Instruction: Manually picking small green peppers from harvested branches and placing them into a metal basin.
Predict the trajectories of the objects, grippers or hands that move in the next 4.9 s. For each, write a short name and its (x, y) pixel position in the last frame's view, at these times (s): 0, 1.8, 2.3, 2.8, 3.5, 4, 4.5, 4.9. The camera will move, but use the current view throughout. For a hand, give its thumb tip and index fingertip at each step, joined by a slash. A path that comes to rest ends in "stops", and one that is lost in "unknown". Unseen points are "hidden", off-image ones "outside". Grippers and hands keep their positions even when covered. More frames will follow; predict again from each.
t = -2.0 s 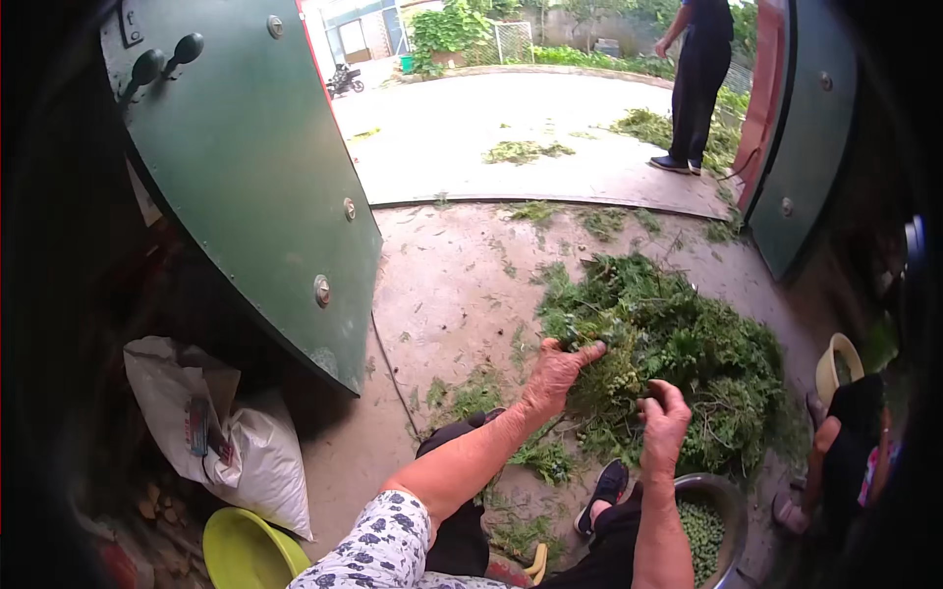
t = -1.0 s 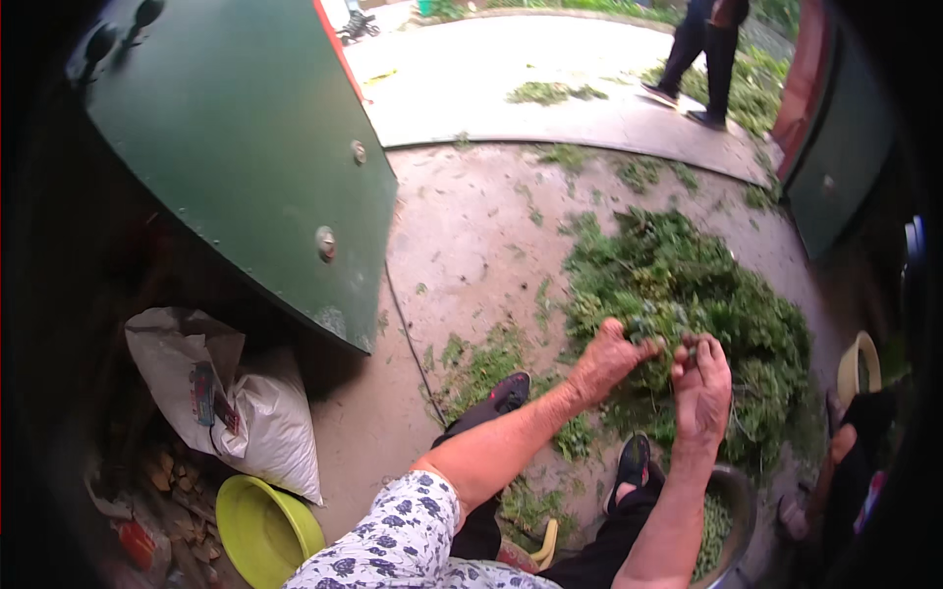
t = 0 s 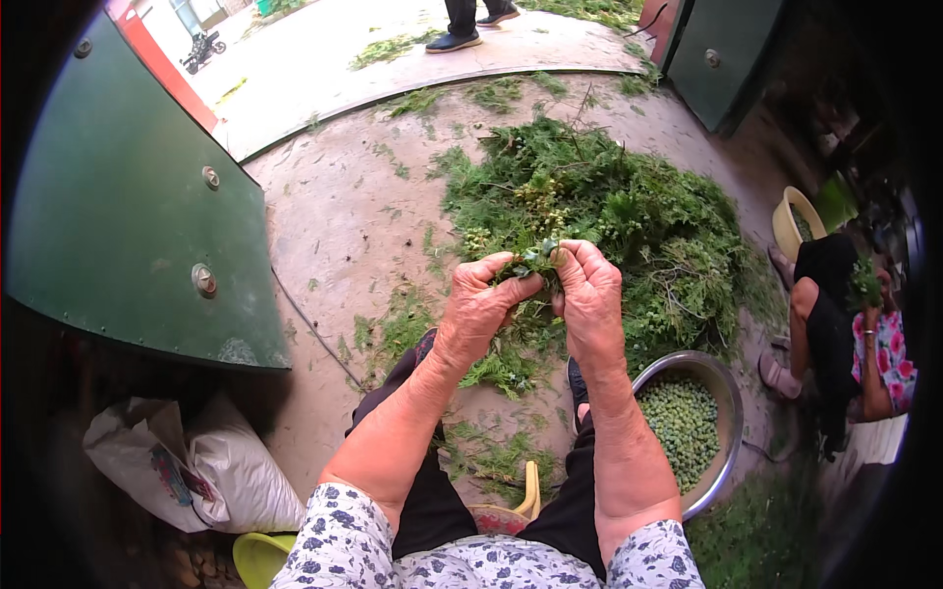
leafy green branch with small pods: (530, 272) (523, 277) (524, 292) (510, 292) (495, 281) (521, 267) (509, 273) (508, 274)
handful of small green pods: hidden hidden hidden (583, 307) (541, 331) hidden hidden hidden
left hand: (541, 283)/(539, 268) (545, 281)/(542, 275) (524, 288)/(521, 281) (519, 263)/(519, 265) (450, 232)/(472, 243) (435, 223)/(433, 222) (516, 270)/(513, 258) (507, 264)/(505, 254)
right hand: (557, 250)/(552, 253) (547, 280)/(548, 260) (519, 293)/(534, 271) (568, 273)/(559, 271) (530, 284)/(530, 296) (530, 278)/(533, 286) (512, 291)/(514, 289) (533, 274)/(538, 257)

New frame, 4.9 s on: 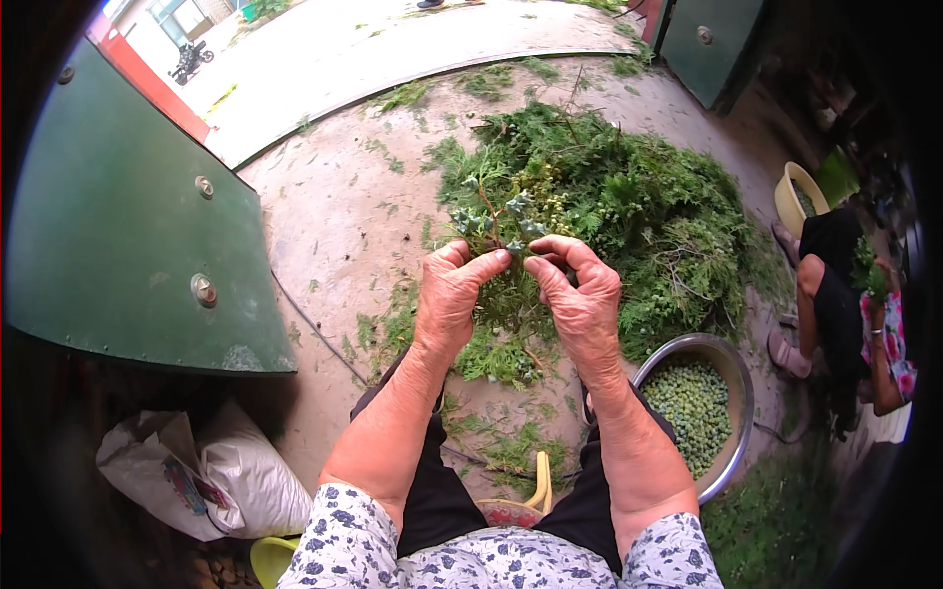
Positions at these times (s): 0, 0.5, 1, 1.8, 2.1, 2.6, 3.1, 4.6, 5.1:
handful of small green pods: hidden (555, 287) (558, 285) (562, 281) (561, 267) (562, 288) (560, 267) (576, 279) (563, 271)
left hand: (504, 254)/(501, 244) (523, 271)/(524, 256) (512, 252)/(509, 241) (522, 259)/(528, 246) (530, 267)/(529, 259) (501, 256)/(504, 255) (518, 282)/(517, 281) (503, 242)/(500, 237) (517, 251)/(517, 244)
right hand: (531, 264)/(536, 245) (552, 248)/(546, 248) (558, 244)/(555, 233) (565, 244)/(551, 246) (536, 254)/(536, 251) (566, 251)/(557, 245) (537, 260)/(546, 245) (583, 236)/(575, 233) (547, 258)/(539, 239)

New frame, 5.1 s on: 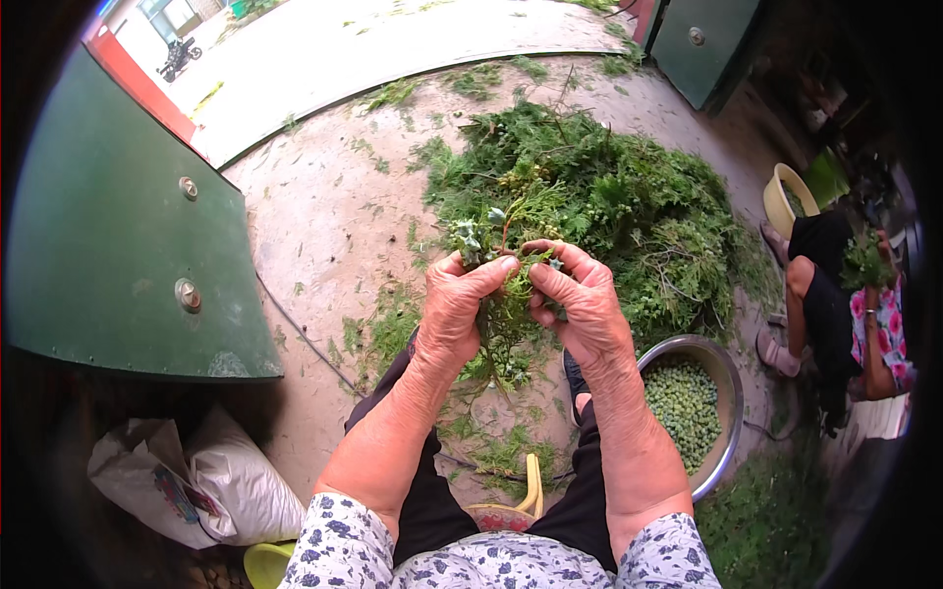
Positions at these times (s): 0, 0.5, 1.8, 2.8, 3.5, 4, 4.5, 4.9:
leafy green branch with small pods: (504, 277) (497, 279) (483, 269) (486, 266) (472, 253) (481, 269) (496, 281) (504, 285)
handful of small green pods: (554, 280) (546, 275) (581, 273) (614, 290) hidden hidden hidden hidden
left hand: (507, 259)/(506, 251) (509, 271)/(504, 268) (484, 252)/(479, 244) (495, 250)/(492, 246) (454, 238)/(461, 235) (479, 256)/(482, 245) (509, 277)/(511, 269) (512, 281)/(511, 276)
right hand: (538, 267)/(529, 246) (528, 282)/(535, 258) (588, 244)/(579, 234) (612, 251)/(609, 244) (714, 419)/(714, 417) (674, 288)/(669, 275) (525, 267)/(526, 241) (519, 281)/(524, 251)

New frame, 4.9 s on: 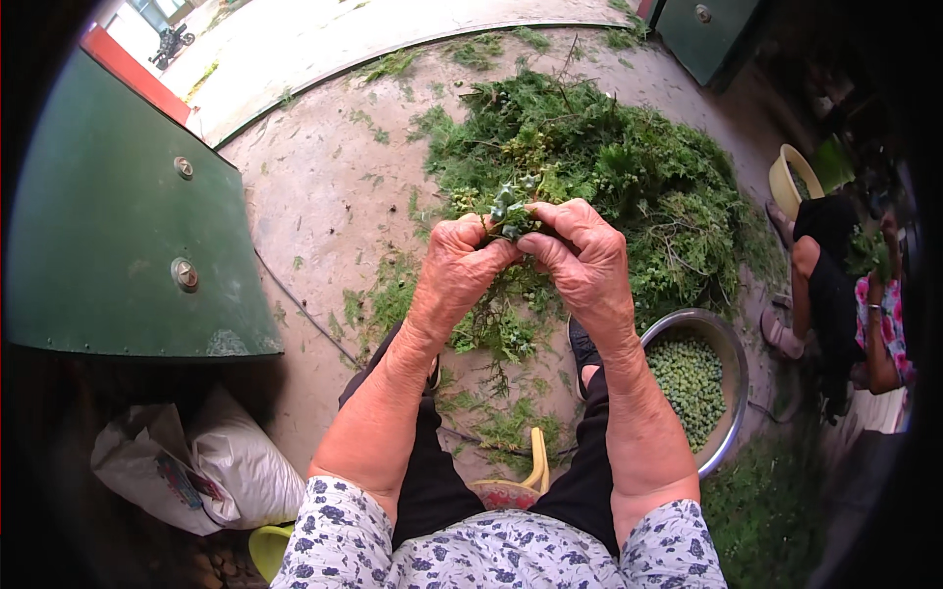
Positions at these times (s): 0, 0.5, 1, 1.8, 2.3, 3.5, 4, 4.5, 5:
leafy green branch with small pods: (513, 247) (513, 253) (514, 248) (524, 251) (522, 259) (527, 251) (532, 256) (532, 252) (537, 266)
handful of small green pods: hidden hidden hidden (576, 225) hidden hidden hidden (607, 234) (571, 249)
left hand: (520, 244)/(519, 239) (529, 249)/(531, 243) (521, 242)/(515, 237) (527, 245)/(519, 244) (537, 256)/(517, 249) (536, 248)/(525, 236) (535, 261)/(531, 238) (536, 239)/(532, 242) (551, 257)/(543, 247)
right hand: (529, 243)/(533, 211) (554, 226)/(545, 222) (513, 249)/(530, 223) (569, 229)/(564, 202) (538, 248)/(532, 228) (551, 219)/(543, 216) (547, 236)/(539, 220) (619, 200)/(608, 195) (570, 218)/(558, 225)

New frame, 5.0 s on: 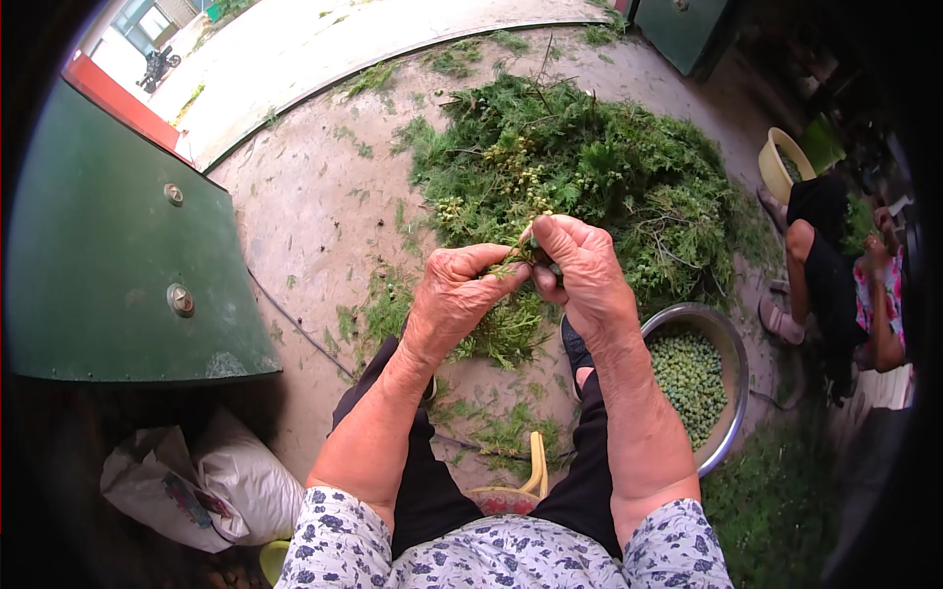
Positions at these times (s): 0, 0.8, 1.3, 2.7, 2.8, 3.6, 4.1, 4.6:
leafy green branch with small pods: (510, 277) (447, 263) (450, 263) (461, 261) (451, 252) (415, 246) (421, 269) hidden
left hand: (523, 267)/(517, 257) (378, 195)/(400, 194) (389, 198)/(405, 213) (399, 202)/(409, 199) (384, 197)/(394, 189) (287, 226)/(290, 222) (273, 248)/(280, 244) (299, 226)/(306, 223)
right hand: (539, 227)/(528, 234) (716, 370)/(712, 359) (643, 262)/(624, 259) (698, 286)/(695, 274) (713, 346)/(715, 334) (545, 273)/(537, 270) (498, 322)/(494, 316) (576, 35)/(599, 27)

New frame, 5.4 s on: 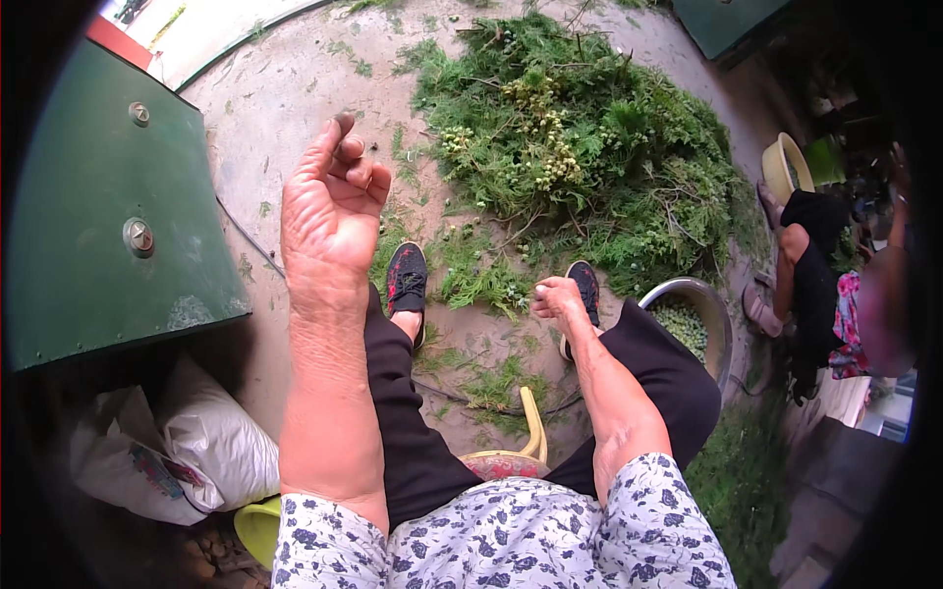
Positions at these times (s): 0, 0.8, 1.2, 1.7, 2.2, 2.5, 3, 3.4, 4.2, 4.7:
green sprig with forked brown stem: (528, 221) (528, 221) (521, 224) (547, 231) (516, 193) (471, 177) (520, 183) (555, 188) (545, 203) (485, 187)
left hand: (331, 125)/(341, 125) (349, 140)/(383, 127) (379, 139)/(405, 129) (413, 138)/(418, 136) (496, 147)/(500, 148) (519, 170)/(500, 134) (528, 190)/(520, 168) (564, 201)/(555, 187) (545, 186)/(546, 178) (439, 116)/(469, 127)
right hand: (537, 286)/(534, 286) (525, 235)/(525, 236) (516, 230)/(514, 232) (541, 242)/(538, 244) (535, 271)/(537, 257) (512, 293)/(515, 280) (593, 192)/(581, 174) (587, 208)/(579, 168) (614, 192)/(595, 169) (644, 177)/(630, 178)

